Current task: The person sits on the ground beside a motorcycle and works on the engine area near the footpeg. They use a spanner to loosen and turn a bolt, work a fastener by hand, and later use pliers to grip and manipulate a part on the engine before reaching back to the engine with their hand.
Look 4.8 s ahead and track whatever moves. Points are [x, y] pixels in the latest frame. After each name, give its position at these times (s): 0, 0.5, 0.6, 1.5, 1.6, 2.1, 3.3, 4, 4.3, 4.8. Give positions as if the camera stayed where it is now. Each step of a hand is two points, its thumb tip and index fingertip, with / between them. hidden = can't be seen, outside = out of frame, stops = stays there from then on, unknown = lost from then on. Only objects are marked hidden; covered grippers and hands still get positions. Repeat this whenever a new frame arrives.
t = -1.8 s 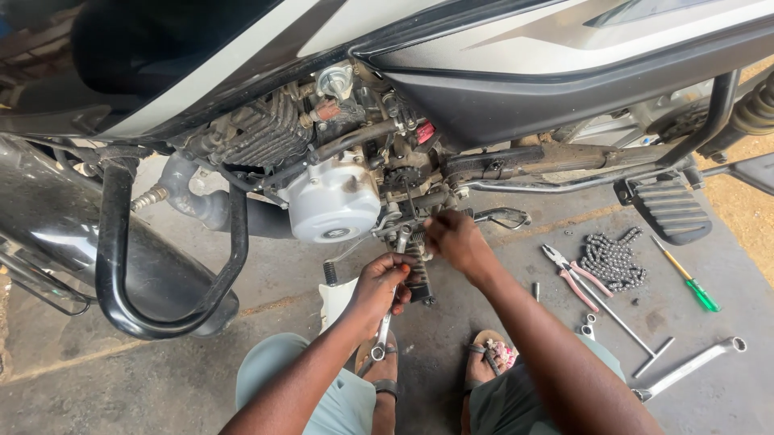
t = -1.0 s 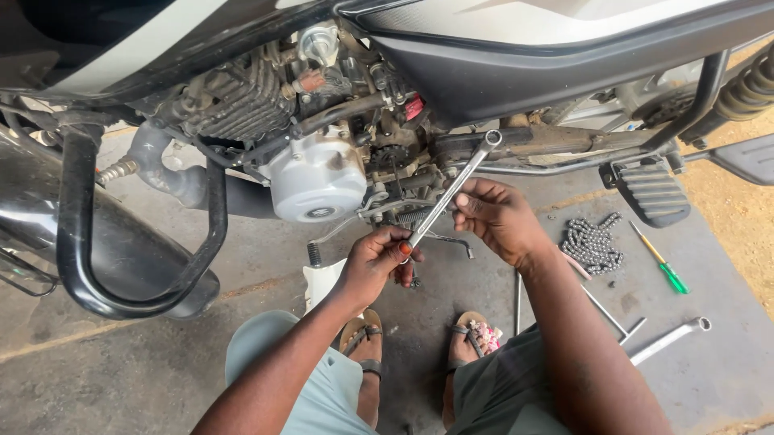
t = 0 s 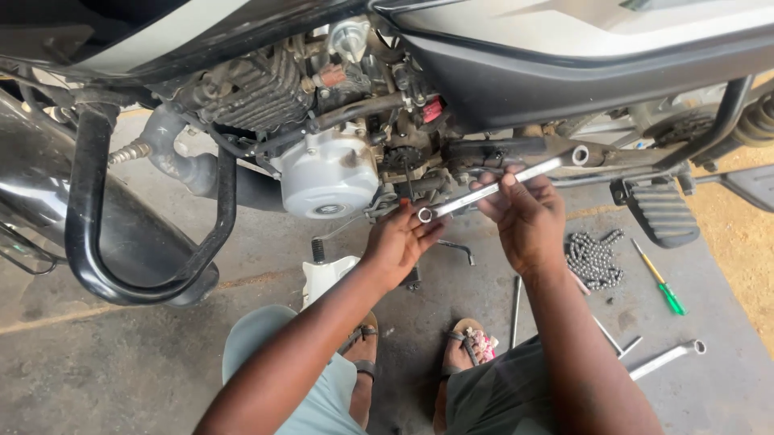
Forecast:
silver double-ended ring spanner: [503, 185] [486, 187] [491, 186] [485, 191] [486, 183] [489, 177] [474, 179] [376, 202] [349, 219] [439, 238]
L-shaped Allen key: [410, 191] [406, 181] [407, 181] [406, 185] [405, 181] [409, 176] [404, 165] [397, 159] [397, 168] [414, 210]
left hand: [408, 204]/[427, 204] [399, 177]/[428, 183] [405, 181]/[421, 189] [404, 182]/[419, 182] [404, 182]/[417, 183] [406, 172]/[414, 183] [406, 165]/[409, 181] [412, 169]/[403, 187] [407, 172]/[411, 184] [411, 192]/[420, 200]
right hand: [506, 179]/[503, 170] [494, 180]/[493, 176] [490, 181]/[493, 175] [521, 150]/[522, 144] [546, 136]/[528, 147] [562, 101]/[536, 137] [524, 106]/[517, 163] [296, 217]/[327, 229] [279, 306]/[310, 294] [418, 238]/[424, 233]

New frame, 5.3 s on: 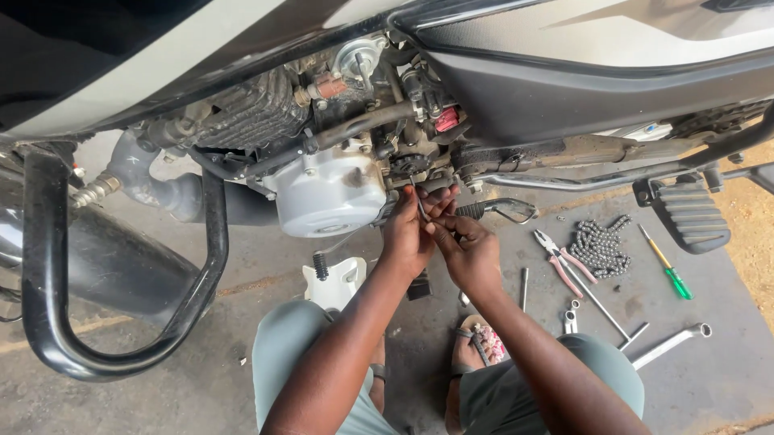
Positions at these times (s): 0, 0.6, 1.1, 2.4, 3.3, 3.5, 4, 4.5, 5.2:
silver double-ended ring spanner: [461, 260] hidden hidden [517, 249] [517, 256] [515, 257] [519, 257] [461, 225] [427, 244]
L-shaped Allen key: [420, 204] [420, 207] [414, 199] [412, 188] [412, 190] [413, 188] [412, 188] [412, 191] [415, 200]
left hand: [406, 187]/[431, 189] [407, 184]/[439, 186] [404, 198]/[426, 207] [414, 191]/[429, 192] [414, 194]/[424, 199] [412, 193]/[423, 200] [413, 194]/[418, 196] stops
right hand: [430, 228]/[435, 222] [429, 223]/[433, 221] [423, 223]/[428, 215] [604, 185]/[584, 190] [552, 190]/[539, 195] [522, 198]/[514, 206] [552, 201]/[539, 207] [521, 222]/[508, 215] [442, 247]/[443, 238]

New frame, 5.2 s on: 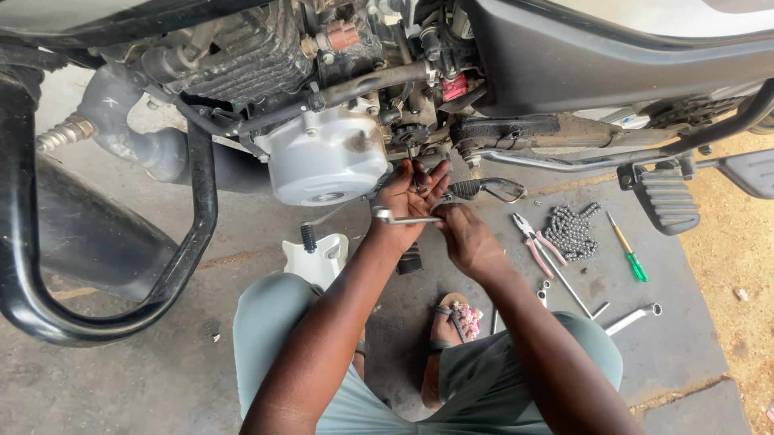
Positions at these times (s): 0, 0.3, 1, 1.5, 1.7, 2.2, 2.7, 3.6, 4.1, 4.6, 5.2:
silver double-ended ring spanner: [423, 220] [426, 217] [431, 210] [477, 186] [527, 189] [487, 208] [501, 184] [509, 183] [509, 183] [455, 187] [451, 344]
L-shaped Allen key: [414, 175] [414, 176] [415, 174] [412, 167] [414, 175] [417, 172] [417, 170] [414, 160] [414, 159] [412, 157] [416, 182]
left hand: [405, 161]/[417, 170] [408, 162]/[415, 171] [407, 159]/[419, 168] [406, 167]/[410, 158] [400, 160]/[422, 161] [408, 159]/[432, 167] [411, 157]/[432, 161] [400, 153]/[420, 173] [403, 152]/[420, 173] [404, 150]/[410, 166] [402, 154]/[417, 171]
right hand: [438, 224]/[440, 214] [437, 213]/[436, 200] [438, 211]/[437, 201] [503, 199]/[500, 199] [543, 188]/[545, 211] [505, 201]/[513, 213] [611, 140]/[577, 162] [606, 136]/[584, 176] [606, 133]/[587, 171] [495, 141]/[479, 182] [452, 363]/[449, 364]

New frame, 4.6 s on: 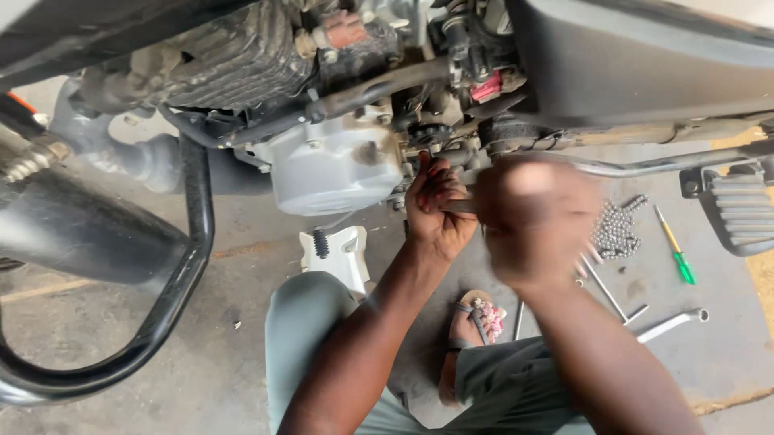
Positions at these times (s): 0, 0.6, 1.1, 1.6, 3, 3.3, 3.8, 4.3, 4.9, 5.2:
silver double-ended ring spanner: [476, 207] [473, 378] [423, 379] [446, 347] stops
L-shaped Allen key: [431, 163] [434, 190] [434, 188] [436, 194] [436, 196] [441, 193] stops
left hand: [421, 153]/[427, 174] [419, 158]/[435, 179] [414, 192]/[436, 197] [423, 176]/[444, 178] [430, 178]/[442, 175] [435, 176]/[447, 175] stops
right hand: [529, 177]/[505, 218] outside/[458, 429] [386, 330]/[398, 335] [445, 229]/[447, 227] [432, 218]/[432, 213] [451, 202]/[443, 217] [464, 207]/[460, 208] [431, 208]/[446, 213] [446, 204]/[457, 224] [442, 214]/[454, 216]

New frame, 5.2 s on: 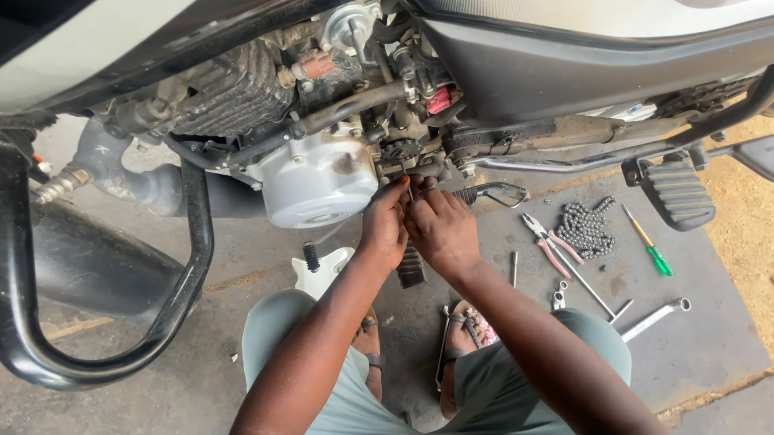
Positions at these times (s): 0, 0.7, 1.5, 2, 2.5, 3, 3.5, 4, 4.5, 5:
left hand: [403, 180]/[419, 180] [404, 180]/[418, 180] [406, 172]/[423, 176] [406, 173]/[426, 177] [410, 172]/[429, 175] [409, 174]/[424, 176] [405, 174]/[420, 174] [403, 181]/[412, 178] [403, 175]/[437, 174] [406, 178]/[425, 178]
right hand: [415, 213]/[426, 213] [411, 214]/[416, 202] [431, 200]/[422, 203] [425, 195]/[425, 209] [434, 195]/[421, 212] [424, 193]/[412, 195] [422, 198]/[418, 208] [412, 199]/[429, 196] [436, 188]/[407, 207] [411, 197]/[414, 211]

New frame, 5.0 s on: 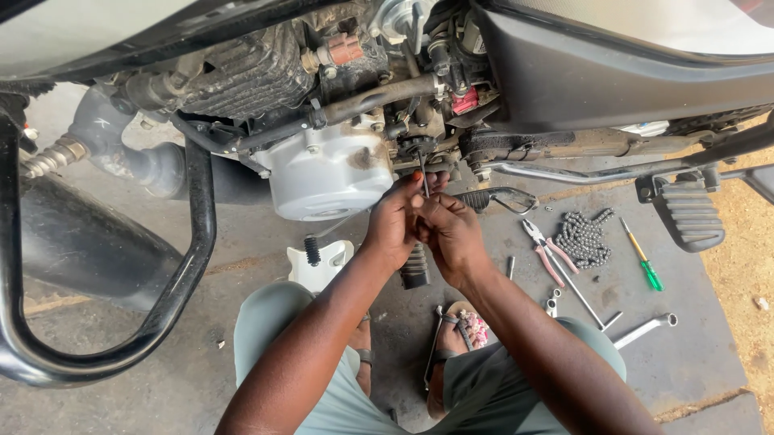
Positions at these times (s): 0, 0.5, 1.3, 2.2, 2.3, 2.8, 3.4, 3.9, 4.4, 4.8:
right hand: [420, 198]/[422, 212] [439, 193]/[426, 209] [447, 199]/[421, 225] [437, 207]/[439, 198] [430, 204]/[433, 204] [446, 201]/[445, 201] [426, 209]/[441, 206] [423, 211]/[442, 215] [432, 203]/[418, 216] [434, 215]/[433, 202]

